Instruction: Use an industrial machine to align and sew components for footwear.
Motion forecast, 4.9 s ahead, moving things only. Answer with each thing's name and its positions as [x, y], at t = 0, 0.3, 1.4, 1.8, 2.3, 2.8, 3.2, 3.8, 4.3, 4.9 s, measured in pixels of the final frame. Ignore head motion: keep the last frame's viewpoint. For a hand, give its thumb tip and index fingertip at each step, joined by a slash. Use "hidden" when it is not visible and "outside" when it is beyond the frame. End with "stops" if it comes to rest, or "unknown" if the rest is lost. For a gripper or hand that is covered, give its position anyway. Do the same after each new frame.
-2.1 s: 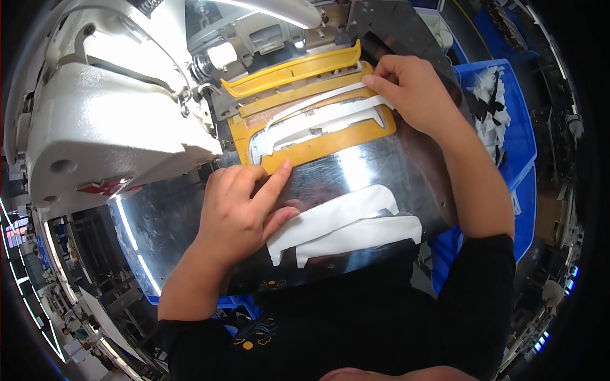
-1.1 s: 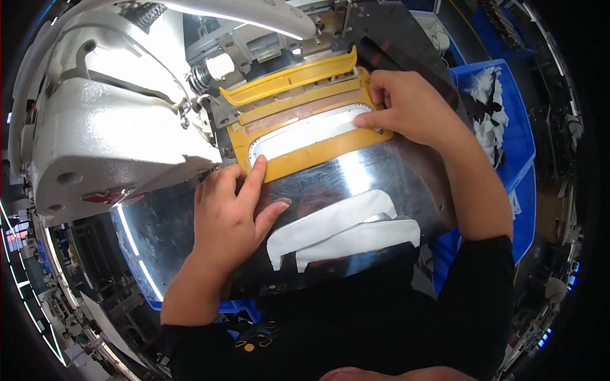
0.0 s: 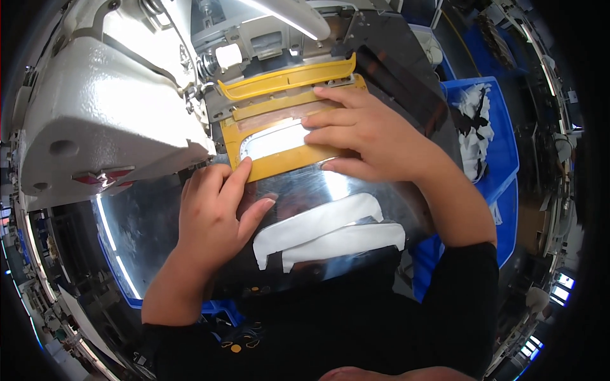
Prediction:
white curved fabric piece: [317, 220] [317, 220] [294, 211] [298, 149] [300, 127] [304, 128] [303, 130] [303, 131] [304, 131] [298, 127]
left hand: [263, 203]/[246, 164] [263, 202]/[244, 170] [253, 221]/[249, 221] [224, 191]/[235, 183] [235, 174]/[239, 152] [244, 189]/[244, 165] [239, 196]/[242, 168] [242, 196]/[242, 165] [254, 206]/[245, 163] [271, 239]/[272, 210]
right hand: [329, 164]/[318, 141] [327, 166]/[318, 142] [319, 217]/[294, 183] [343, 138]/[353, 142] [347, 112]/[359, 119] [355, 115]/[371, 123] [351, 119]/[368, 120] [375, 138]/[384, 127] [380, 133]/[366, 117] [409, 79]/[412, 71]

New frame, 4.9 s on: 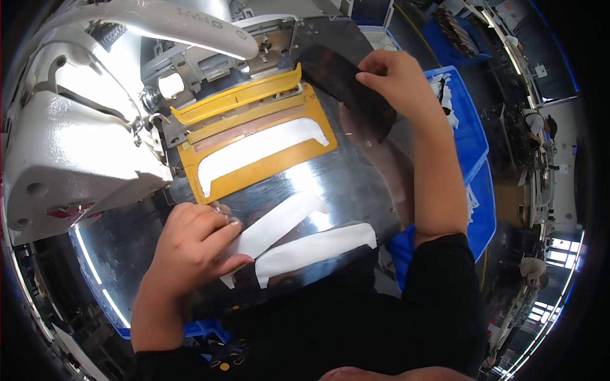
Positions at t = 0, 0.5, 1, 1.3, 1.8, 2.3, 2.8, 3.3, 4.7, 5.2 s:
black curved shoe piece: [351, 84] [245, 165] [239, 156] [242, 153] [244, 153] [260, 146] stops
left hand: [242, 255]/[237, 226] [228, 225]/[218, 224] [222, 215]/[206, 190] [224, 214]/[207, 183] [218, 210]/[213, 188] [214, 214]/[209, 191] [212, 218]/[206, 192] [210, 216]/[203, 192] [224, 225]/[215, 193] [228, 227]/[218, 200]
right hand: [360, 81]/[364, 73] [283, 144]/[283, 137] [268, 136]/[266, 131] [268, 135]/[266, 131] [268, 137]/[268, 125] [305, 132]/[327, 130] [301, 132]/[325, 129] [333, 138]/[331, 128] [345, 152]/[336, 143] [317, 89]/[311, 82]

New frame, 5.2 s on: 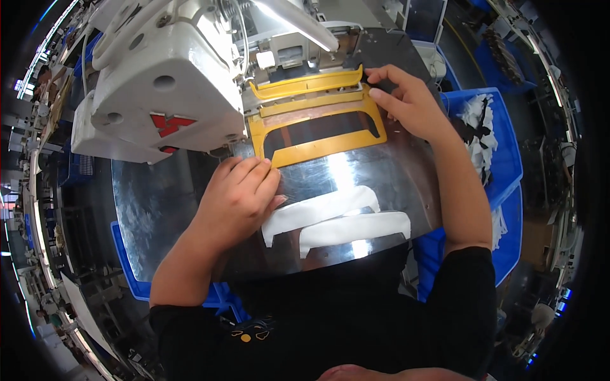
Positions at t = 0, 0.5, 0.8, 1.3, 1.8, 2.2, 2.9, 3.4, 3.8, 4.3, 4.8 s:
yellow hinged sewing template: [315, 117] [317, 131] [287, 136] [267, 143] [268, 143] [273, 141] [306, 128] [308, 111] [309, 110] [309, 115] [294, 122]
left hand: [277, 198]/[274, 171] [290, 208]/[285, 183] [295, 208]/[285, 168] [292, 212]/[277, 162] [293, 215]/[277, 164] [299, 213]/[283, 162] [314, 222]/[304, 170] [304, 210]/[293, 160] [302, 206]/[286, 158] [288, 193]/[262, 151] [273, 193]/[256, 151]
right hand: [374, 90]/[368, 83] [395, 63]/[376, 83] [369, 99]/[368, 113] [342, 168]/[328, 154] [338, 174]/[324, 159] [337, 176]/[322, 158] [343, 157]/[342, 140] [343, 140]/[338, 118] [343, 138]/[337, 117] [342, 144]/[336, 123] [337, 147]/[330, 131]

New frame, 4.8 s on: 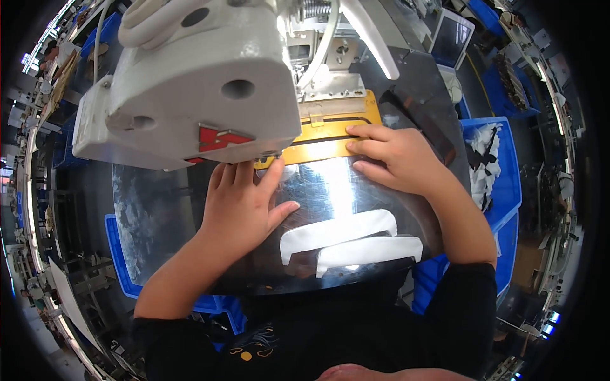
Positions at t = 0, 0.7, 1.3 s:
yellow hinged sewing template: [319, 134] [296, 139] [286, 142]
left hand: [290, 206]/[277, 161] [273, 211]/[267, 159] [271, 213]/[268, 160]
right hand: [361, 166]/[355, 149] [358, 174]/[343, 154] [359, 178]/[347, 154]

